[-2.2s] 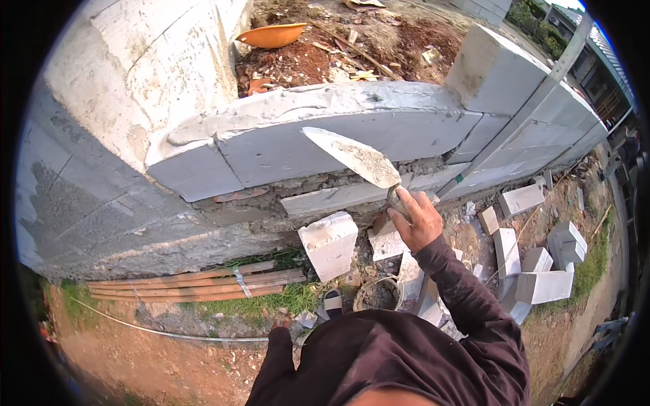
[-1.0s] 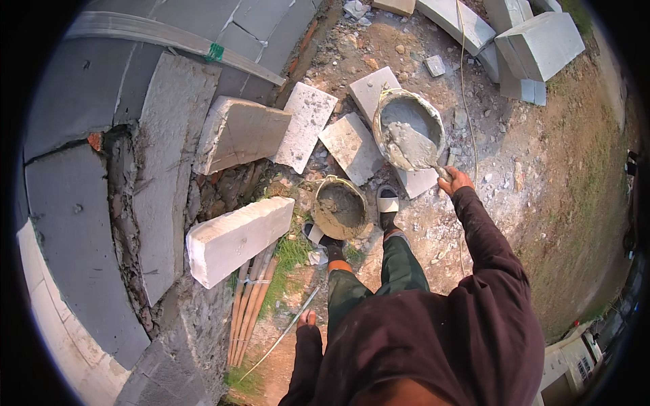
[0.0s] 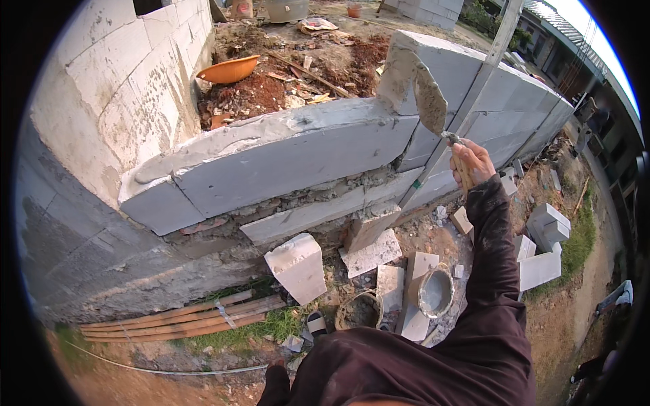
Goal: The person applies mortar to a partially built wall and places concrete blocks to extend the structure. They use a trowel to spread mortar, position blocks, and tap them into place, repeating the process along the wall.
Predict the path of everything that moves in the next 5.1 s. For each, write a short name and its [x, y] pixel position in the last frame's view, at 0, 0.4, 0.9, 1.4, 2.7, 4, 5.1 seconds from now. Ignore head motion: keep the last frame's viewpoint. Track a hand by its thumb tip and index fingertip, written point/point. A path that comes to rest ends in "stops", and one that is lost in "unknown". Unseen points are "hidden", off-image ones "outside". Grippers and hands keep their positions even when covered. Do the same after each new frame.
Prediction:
steel trowel with wooden handle: [434, 110] [433, 125] [430, 77] [454, 147] [425, 304] [308, 289] [435, 300]
large white concrete block: [297, 268] [297, 268] [297, 268] [297, 268] [309, 286] [275, 293] [274, 300]
left hand: [281, 359]/[280, 357] [281, 345]/[279, 346] [275, 332]/[271, 333] [268, 327]/[263, 326] [297, 289]/[288, 263] [275, 305]/[247, 284] [252, 313]/[227, 297]
right hand: [457, 141]/[449, 147] [465, 151]/[458, 158] [463, 102]/[456, 111] [476, 176]/[469, 169] [429, 314]/[428, 317] [320, 313]/[321, 302] [436, 319]/[435, 318]

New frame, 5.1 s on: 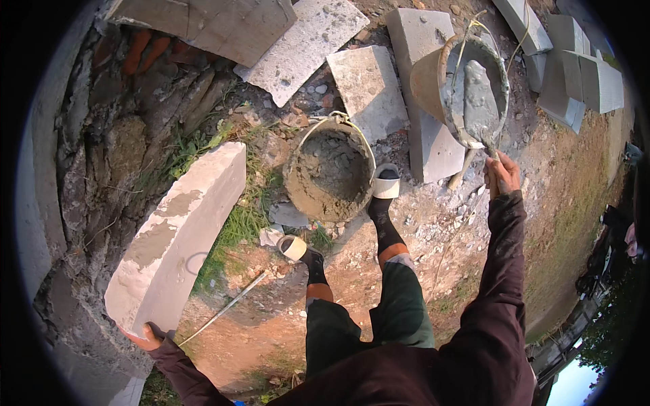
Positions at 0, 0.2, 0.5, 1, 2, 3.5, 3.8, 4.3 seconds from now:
steel trowel with wooden handle: [481, 112] [419, 112] [216, 163] [193, 208] [111, 300] [543, 188] stops
large white concrete block: [178, 242] [177, 244] [178, 250] [178, 258] [165, 256] [175, 222] [179, 222] [194, 223]
left hand: [144, 326]/[120, 316] [146, 328]/[125, 318] [149, 339]/[134, 328] [152, 335]/[140, 326] [158, 312]/[119, 309] [170, 290]/[117, 277] [177, 284]/[130, 288] [189, 285]/[145, 292]
right hand: [493, 160]/[489, 153] [445, 173]/[443, 154] [277, 179]/[278, 162] [267, 215]/[261, 194] [216, 295]/[201, 263] [498, 129]/[502, 117] [411, 144]/[403, 62] [181, 297]/[134, 281]

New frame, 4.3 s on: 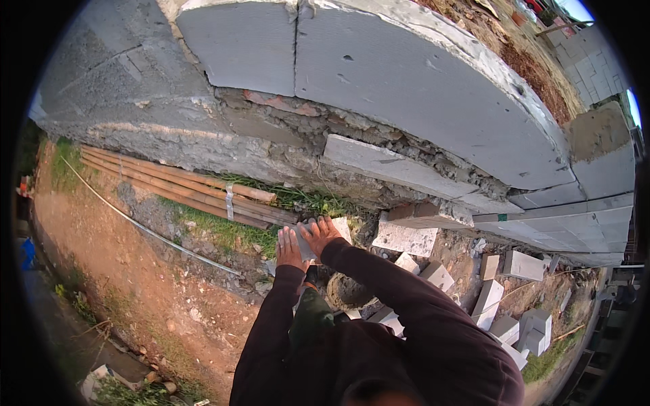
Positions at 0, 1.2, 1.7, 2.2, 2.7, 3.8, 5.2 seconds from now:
large white concrete block: [320, 239] [378, 279] [506, 348] [619, 236] hidden [516, 42] [460, 32]
left hand: [307, 258]/[289, 229] [345, 289]/[345, 224] [386, 353]/[413, 290] [427, 405]/[468, 335] unknown
right hand: [316, 261]/[301, 224] [469, 352]/[488, 230] [557, 392]/[606, 295] unknown

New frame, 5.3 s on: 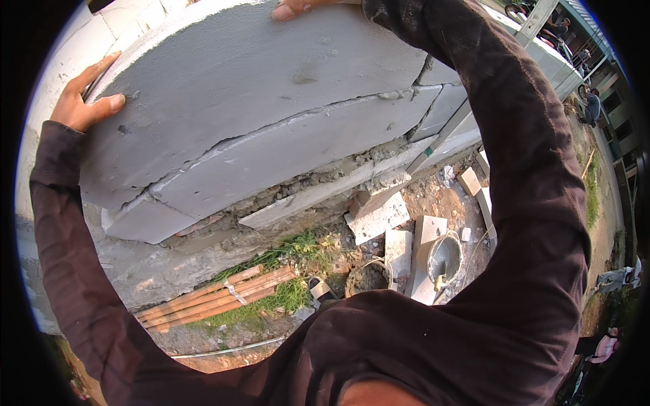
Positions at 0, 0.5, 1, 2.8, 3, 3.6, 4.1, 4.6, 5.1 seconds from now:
large white concrete block: [252, 86] [227, 99] [206, 110] [206, 124] [254, 77] stops
hatchet with wooden handle: hidden hidden hidden hidden [434, 302] [434, 302] [435, 311] [433, 315] [456, 302]
right hand: [285, 15]/outside [332, 9]/outside [332, 7]/outside unknown

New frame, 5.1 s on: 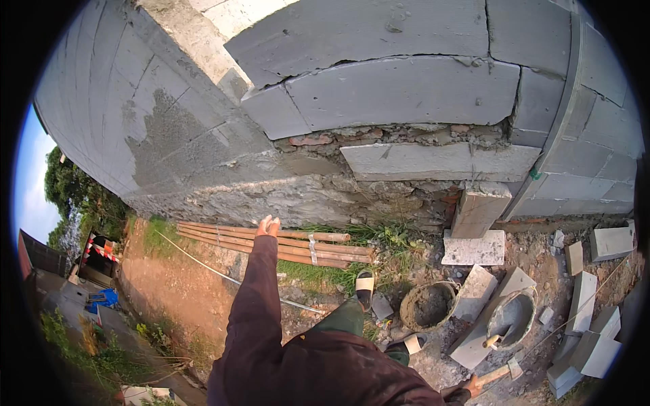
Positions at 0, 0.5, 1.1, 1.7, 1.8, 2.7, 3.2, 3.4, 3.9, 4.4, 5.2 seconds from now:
large white concrete block: [361, 36] [361, 36] [337, 45] [343, 49] [343, 50] [273, 66] [363, 46] stops
hatchet with wooden handle: [496, 375] [514, 48] outside outside outside [424, 206] [423, 282] [415, 300] [435, 299] [426, 254] [426, 254]
thin string line: hidden hidden hidden hidden hidden hidden hidden hidden hidden [387, 266] [331, 153]
left hand: [277, 220]/[270, 215] [238, 70]/[253, 62] [260, 65]/[258, 58] [261, 65]/[258, 59] [261, 65]/[258, 59] [253, 63]/[246, 60] [326, 207]/[326, 210] [343, 246]/[343, 248] [384, 238]/[374, 237] [375, 262]/[375, 266] [319, 166]/[321, 172]
right hand: [475, 375]/[478, 381] [473, 74]/[482, 70] outside outside outside unknown

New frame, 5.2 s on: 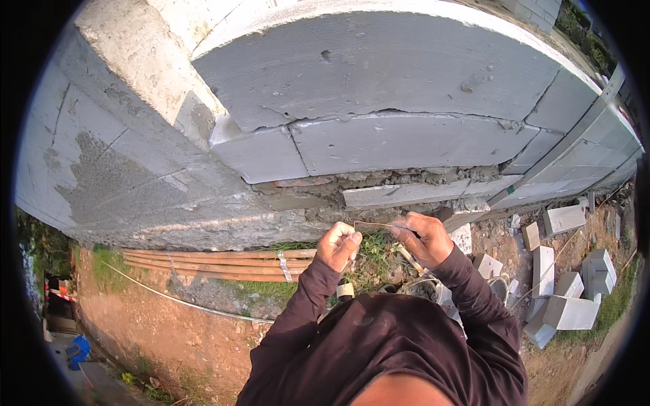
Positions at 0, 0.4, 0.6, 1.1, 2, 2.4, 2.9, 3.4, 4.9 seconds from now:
thin string line: [374, 224] [400, 110] [381, 56] [352, 25] [321, 34] [326, 36] [339, 37] [342, 42] [345, 41]
left hand: [355, 236]/[354, 240] [179, 191]/[180, 186] [122, 161]/[122, 156] [120, 122]/[120, 124] [126, 118]/[125, 123] [126, 117]/[126, 122] [144, 110]/[139, 123] [144, 116]/[143, 134] [137, 116]/[132, 139]
right hand: [398, 233]/[395, 226] [576, 101]/[576, 99] [583, 93]/[584, 95] stops

